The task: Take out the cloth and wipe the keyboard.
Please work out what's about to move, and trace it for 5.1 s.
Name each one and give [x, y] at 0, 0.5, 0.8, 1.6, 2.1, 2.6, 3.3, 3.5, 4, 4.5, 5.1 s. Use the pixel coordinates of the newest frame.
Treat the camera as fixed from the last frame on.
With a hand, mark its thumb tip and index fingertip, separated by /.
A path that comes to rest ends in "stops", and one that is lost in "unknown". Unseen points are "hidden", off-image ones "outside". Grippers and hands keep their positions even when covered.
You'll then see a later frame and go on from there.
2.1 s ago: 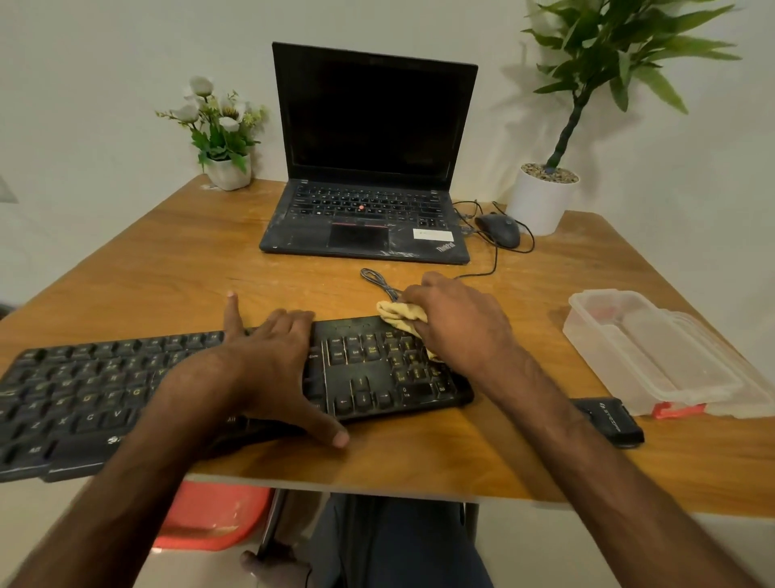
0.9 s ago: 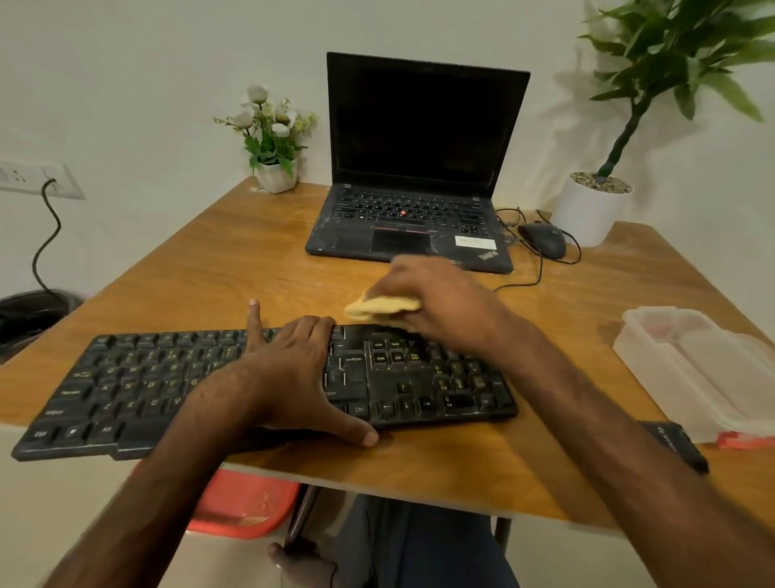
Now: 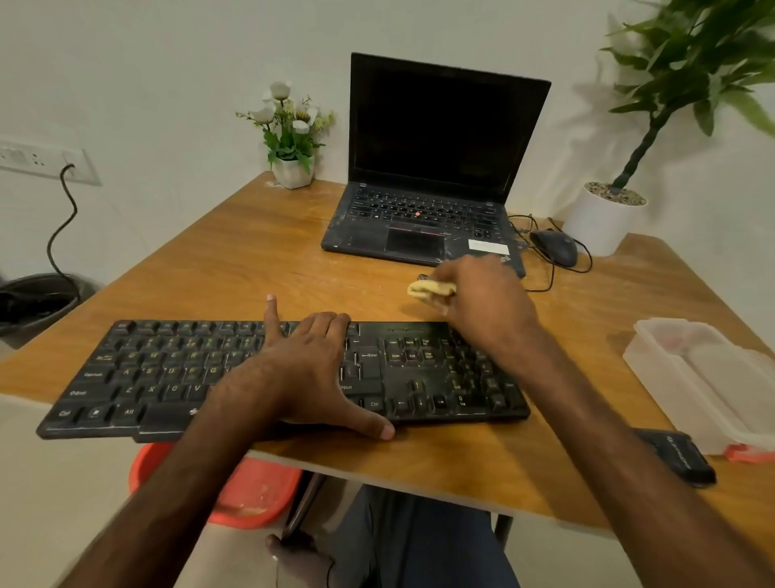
yellow cloth: [430, 290] [396, 336] [422, 329] [422, 326] [424, 331] [395, 374] [413, 382] [395, 393] [434, 391] [429, 409] [438, 457]
right hand: [429, 296]/[424, 282] [415, 342]/[381, 314] [438, 343]/[406, 319] [445, 334]/[411, 318] [428, 330]/[408, 300] [414, 381]/[381, 368] [412, 390]/[400, 352] [408, 447]/[388, 388] [450, 528]/[424, 431] [430, 563]/[410, 455] [436, 454]/[402, 398]

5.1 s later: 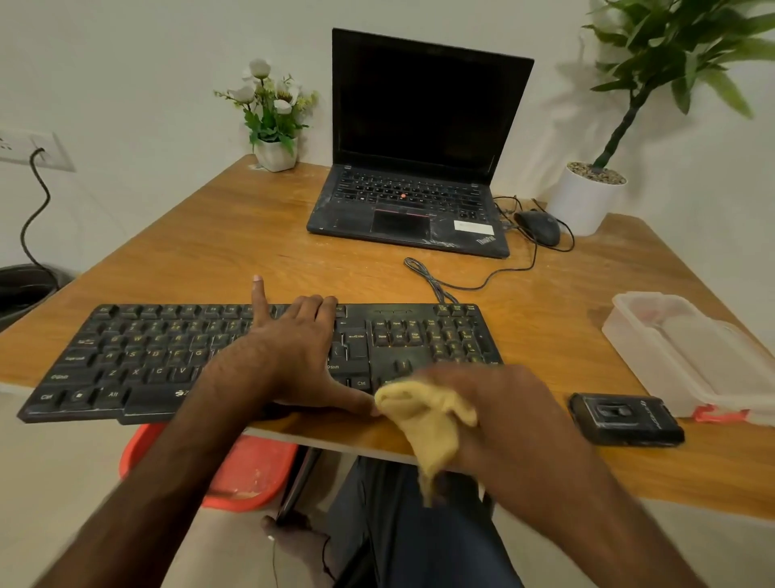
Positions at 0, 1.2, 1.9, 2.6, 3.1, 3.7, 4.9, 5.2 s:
yellow cloth: [425, 424] [403, 332] [409, 351] [391, 344] [421, 323] [373, 306] [441, 304] [390, 365]
left hand: [375, 401]/[331, 291] [379, 406]/[333, 294] [379, 409]/[333, 297] [379, 411]/[334, 296] [383, 411]/[336, 297] [381, 410]/[338, 297] [382, 412]/[336, 297] [365, 430]/[338, 296]
right hand: [422, 422]/[389, 369] [417, 313]/[401, 300] [435, 375]/[380, 351] [419, 383]/[353, 352] [468, 349]/[412, 309] [393, 328]/[350, 291] [466, 318]/[425, 296] [405, 424]/[375, 394]

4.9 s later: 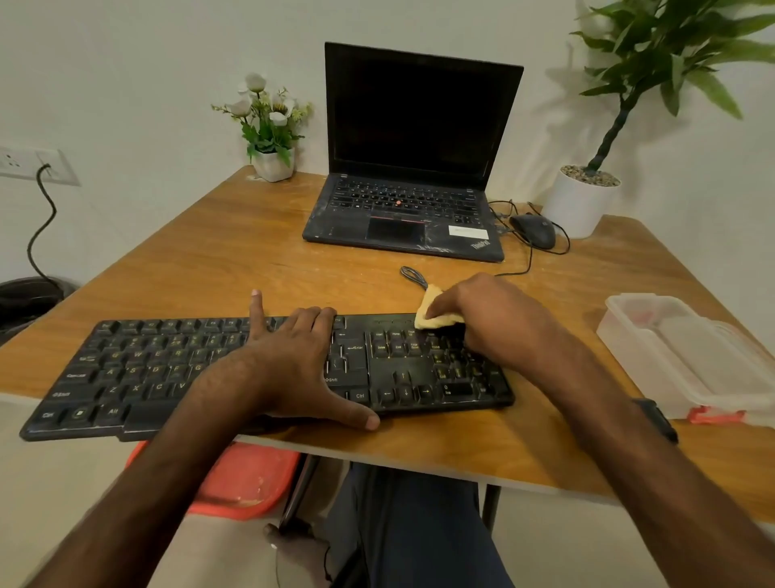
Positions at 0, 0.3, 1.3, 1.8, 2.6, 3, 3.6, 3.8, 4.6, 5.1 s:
yellow cloth: [432, 310] [381, 371] [400, 390] [470, 349] [437, 298] [423, 317] [372, 352] [367, 355] [406, 346] [436, 360]
black wired keyboard: [275, 370] [276, 371] [282, 371] [276, 374] [274, 373] [314, 359] [322, 360] [322, 360] [320, 356] [317, 355]
left hand: [373, 418]/[329, 305] [357, 437]/[331, 303] [359, 428]/[331, 305] [358, 426]/[331, 302] [363, 424]/[332, 301] [336, 353]/[306, 260] [210, 358]/[205, 310] [248, 363]/[232, 309] [336, 404]/[300, 304] [352, 400]/[318, 295]
right hand: [457, 323]/[417, 302] [395, 430]/[366, 401] [422, 423]/[392, 399] [490, 386]/[466, 348] [456, 305]/[434, 273] [434, 319]/[429, 288] [405, 379]/[375, 346] [398, 395]/[367, 356] [437, 378]/[411, 344] [464, 419]/[437, 370]

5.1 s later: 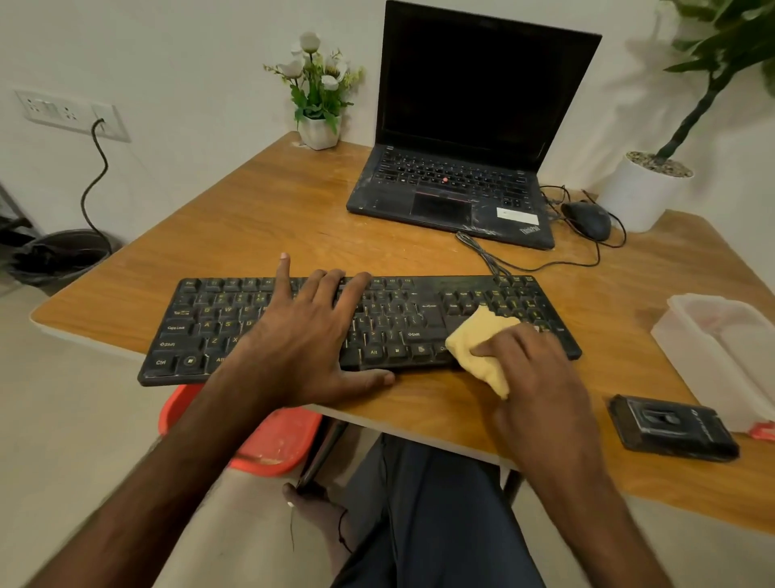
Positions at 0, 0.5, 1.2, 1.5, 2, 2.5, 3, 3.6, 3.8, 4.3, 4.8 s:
yellow cloth: [480, 343] [411, 349] [416, 348] [385, 350] [399, 360] [397, 356] [388, 346] [440, 297] [395, 327] [421, 307] [424, 290]
left hand: [393, 373]/[364, 266] [398, 371]/[363, 270] [390, 403]/[362, 267] [391, 393]/[363, 274] [376, 408]/[367, 268] stops
right hand: [504, 405]/[481, 353] [421, 399]/[403, 352] [441, 389]/[413, 363] [389, 398]/[374, 369] [420, 387]/[387, 383] [404, 387]/[378, 378] [412, 371]/[379, 351] [459, 307]/[434, 276] [418, 342]/[383, 317] [438, 317]/[408, 290] [438, 304]/[420, 269]

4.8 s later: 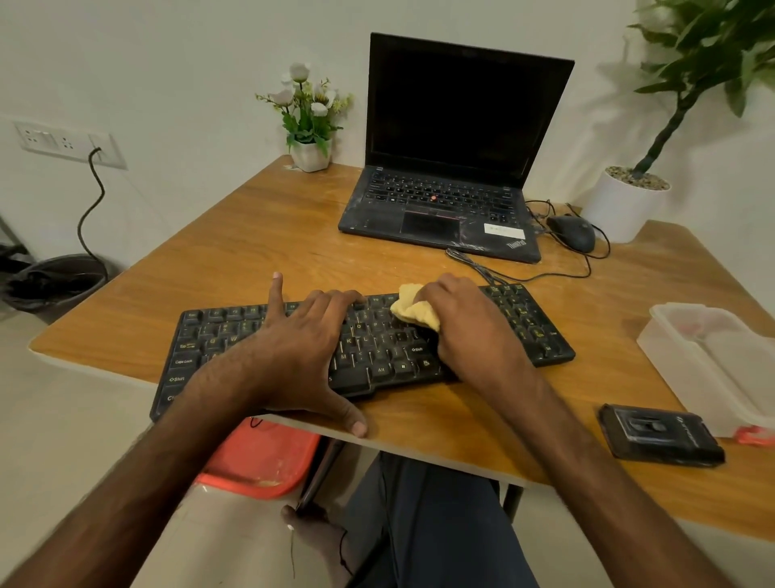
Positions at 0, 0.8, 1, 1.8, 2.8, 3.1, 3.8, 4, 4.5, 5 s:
yellow cloth: [414, 308] [426, 332] [420, 332] [435, 255] [421, 323] [416, 322] [418, 322] [424, 324] [440, 251] [414, 281]
left hand: [371, 429]/[357, 288] [370, 430]/[356, 294] [371, 429]/[357, 293] [370, 427]/[355, 292] [369, 429]/[356, 297] [370, 430]/[357, 296] [371, 431]/[358, 297] [407, 405]/[367, 281] [418, 224]/[429, 257] [425, 265]/[419, 250]
right hand: [428, 320]/[409, 287] [442, 303]/[452, 258] [425, 314]/[433, 293] [453, 220]/[453, 213] [431, 285]/[428, 265] [424, 325]/[428, 282] [425, 326]/[426, 293] [434, 284]/[435, 283] [486, 193]/[469, 195] [456, 275]/[446, 271]

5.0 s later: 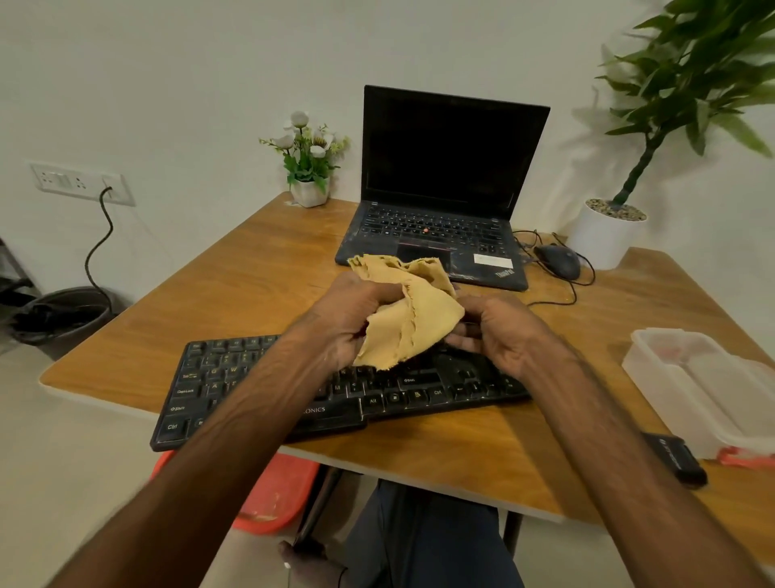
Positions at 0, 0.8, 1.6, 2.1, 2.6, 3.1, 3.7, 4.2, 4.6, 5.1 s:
yellow cloth: [406, 310] [414, 318] [402, 301] [399, 291] [440, 311] [385, 365] [384, 359] [412, 348] [403, 369] [412, 350]
left hand: [415, 295]/[409, 281] [401, 282]/[393, 270] [407, 302]/[393, 274] [401, 270]/[396, 265] [385, 402]/[353, 294] [374, 435]/[349, 309] [376, 429]/[351, 313] [378, 427]/[352, 322] [395, 330]/[377, 326] [411, 302]/[394, 292]
right hand: [445, 304]/[436, 300] [457, 298]/[458, 276] [403, 287]/[415, 239] [430, 285]/[449, 254] [444, 300]/[451, 281] [373, 387]/[379, 333] [406, 370]/[391, 358] [430, 323]/[412, 304] [402, 358]/[395, 336] [404, 339]/[402, 318]

